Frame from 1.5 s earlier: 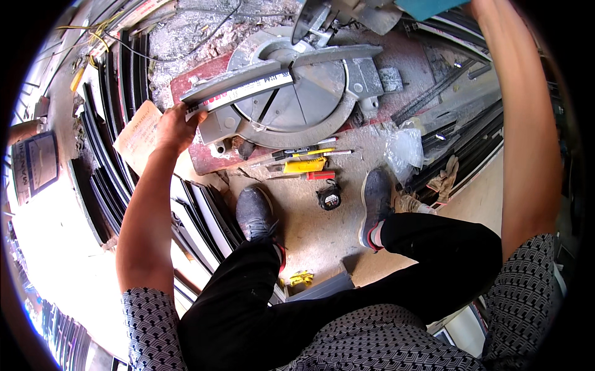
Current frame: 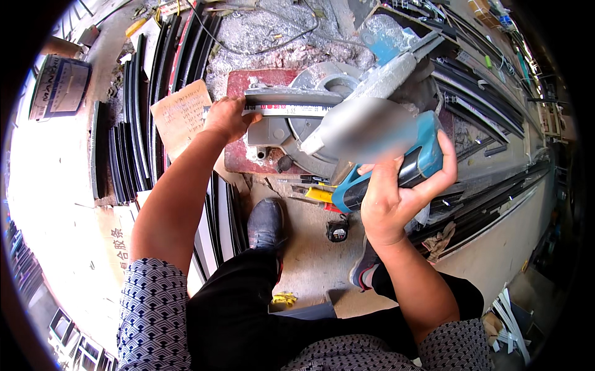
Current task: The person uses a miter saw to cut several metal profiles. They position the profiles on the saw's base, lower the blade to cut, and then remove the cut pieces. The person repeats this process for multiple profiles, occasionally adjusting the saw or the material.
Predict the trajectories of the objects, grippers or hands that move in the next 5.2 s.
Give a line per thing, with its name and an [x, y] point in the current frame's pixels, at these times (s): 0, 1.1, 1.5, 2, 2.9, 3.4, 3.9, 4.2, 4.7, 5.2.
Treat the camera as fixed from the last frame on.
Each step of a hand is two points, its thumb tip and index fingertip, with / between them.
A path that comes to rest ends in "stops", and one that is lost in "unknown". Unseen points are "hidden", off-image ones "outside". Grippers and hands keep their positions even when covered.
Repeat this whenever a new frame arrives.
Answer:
miter saw head with teal handle: [377, 125] [387, 124] [393, 125] [389, 127] [380, 131] [390, 127] [450, 80] [450, 73] stops
short dark metal profile with white label film: [274, 109] [270, 109] [266, 109] [265, 108] [270, 108] [274, 108] [282, 109] [287, 115] [285, 106] [228, 110]
left hand: [259, 115]/[244, 106] [253, 116]/[240, 106] [251, 115]/[238, 106] [251, 114]/[237, 105] [252, 114]/[238, 105] [255, 114]/[242, 103] [255, 118]/[239, 100] [260, 129]/[244, 113] [261, 137]/[251, 129] [232, 106]/[246, 118]
right hand: [391, 155]/[436, 131] [364, 165]/[413, 144] [357, 164]/[402, 147] [348, 165]/[394, 147] [347, 170]/[388, 156] [366, 164]/[412, 148] [500, 51]/[497, 56] [501, 45]/[500, 51] [501, 43]/[501, 49] [502, 37]/[500, 42]

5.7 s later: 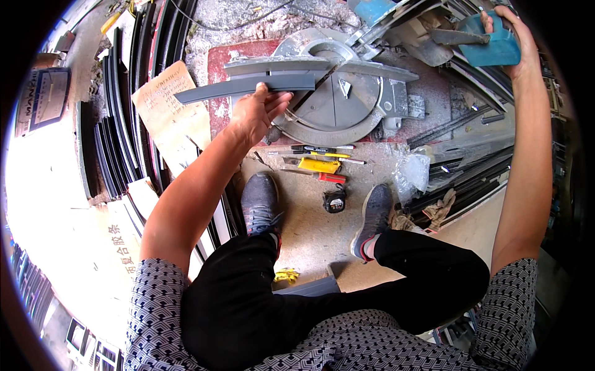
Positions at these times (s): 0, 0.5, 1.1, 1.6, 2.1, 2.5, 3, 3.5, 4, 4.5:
miter saw head with teal handle: [441, 32] [448, 36] [446, 34] [444, 34] [443, 35] [442, 37] [442, 37] [441, 37] [440, 39] [416, 65]
short dark metal profile with white label film: [245, 86] [250, 82] [250, 78] [260, 77] stops
left hand: [264, 83]/[277, 91] [237, 87]/[222, 69] [239, 92]/[225, 74] [248, 89]/[224, 74] [252, 89]/[226, 76] [253, 89]/[227, 75] [252, 90]/[225, 77] [253, 89]/[231, 75] stops
right hand: [496, 4]/[493, 7] [499, 5]/[490, 5] [501, 7]/[497, 10] [501, 8]/[497, 12] [501, 7]/[496, 9] [501, 8]/[496, 9] [501, 7]/[496, 8] [500, 6]/[496, 9] [500, 11]/[495, 15] [475, 42]/[486, 38]

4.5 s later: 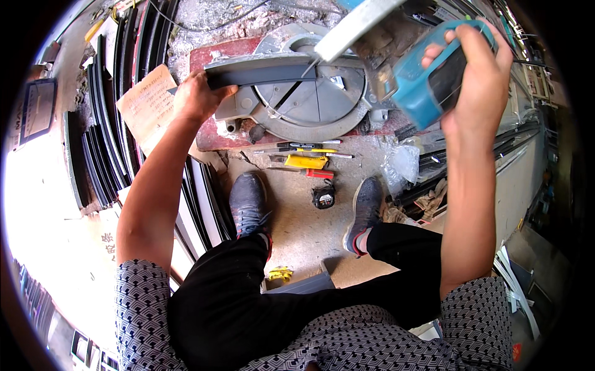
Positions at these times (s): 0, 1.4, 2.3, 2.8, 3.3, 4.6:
miter saw head with teal handle: [395, 54] [347, 85] [357, 77] [349, 80] [345, 83] [418, 23]
short dark metal profile with white label film: [242, 76] [242, 76] [235, 76] [233, 77] [233, 75] [237, 93]
left hand: [233, 89]/[211, 79] [234, 89]/[208, 79] [230, 90]/[208, 78] [230, 90]/[207, 78] [230, 89]/[207, 77] [244, 104]/[215, 98]
right hand: [456, 27]/[468, 22] [349, 116]/[400, 90] [329, 129]/[376, 101] [312, 131]/[361, 106] [307, 136]/[353, 113] outside

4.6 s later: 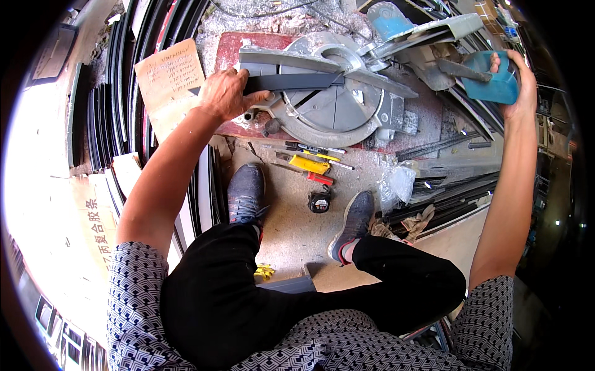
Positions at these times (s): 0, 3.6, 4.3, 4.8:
long metal profile with white label film: hidden [167, 144] [228, 77] [235, 67]
left hand: [267, 95]/[239, 83] [167, 172]/[152, 161] [227, 91]/[217, 72] [235, 79]/[228, 58]

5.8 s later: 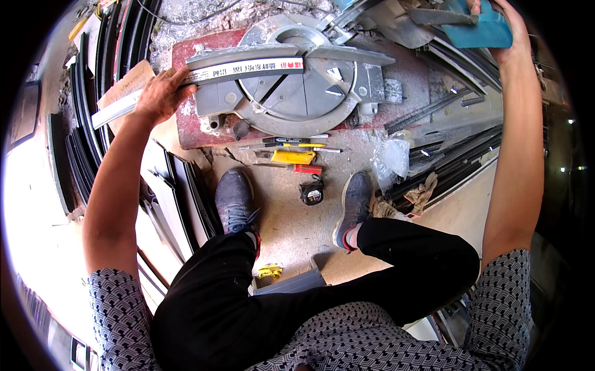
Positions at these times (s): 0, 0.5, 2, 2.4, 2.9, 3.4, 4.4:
miter saw head with teal handle: [423, 16] [425, 18] [382, 48] [374, 52] [367, 58] [343, 70] [326, 76]

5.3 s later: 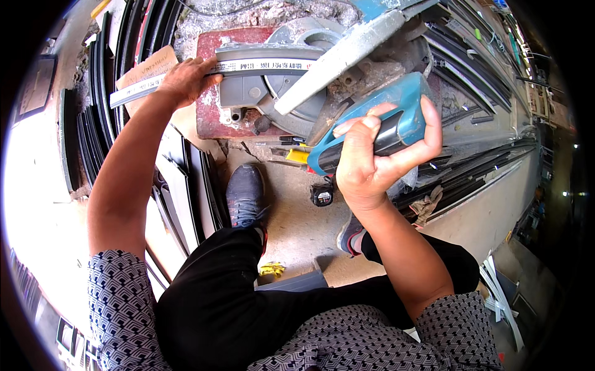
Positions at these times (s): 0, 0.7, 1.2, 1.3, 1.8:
right hand: [363, 121]/[418, 97] [352, 126]/[407, 102] [340, 132]/[393, 111] [338, 133]/[390, 112] [346, 129]/[400, 107]

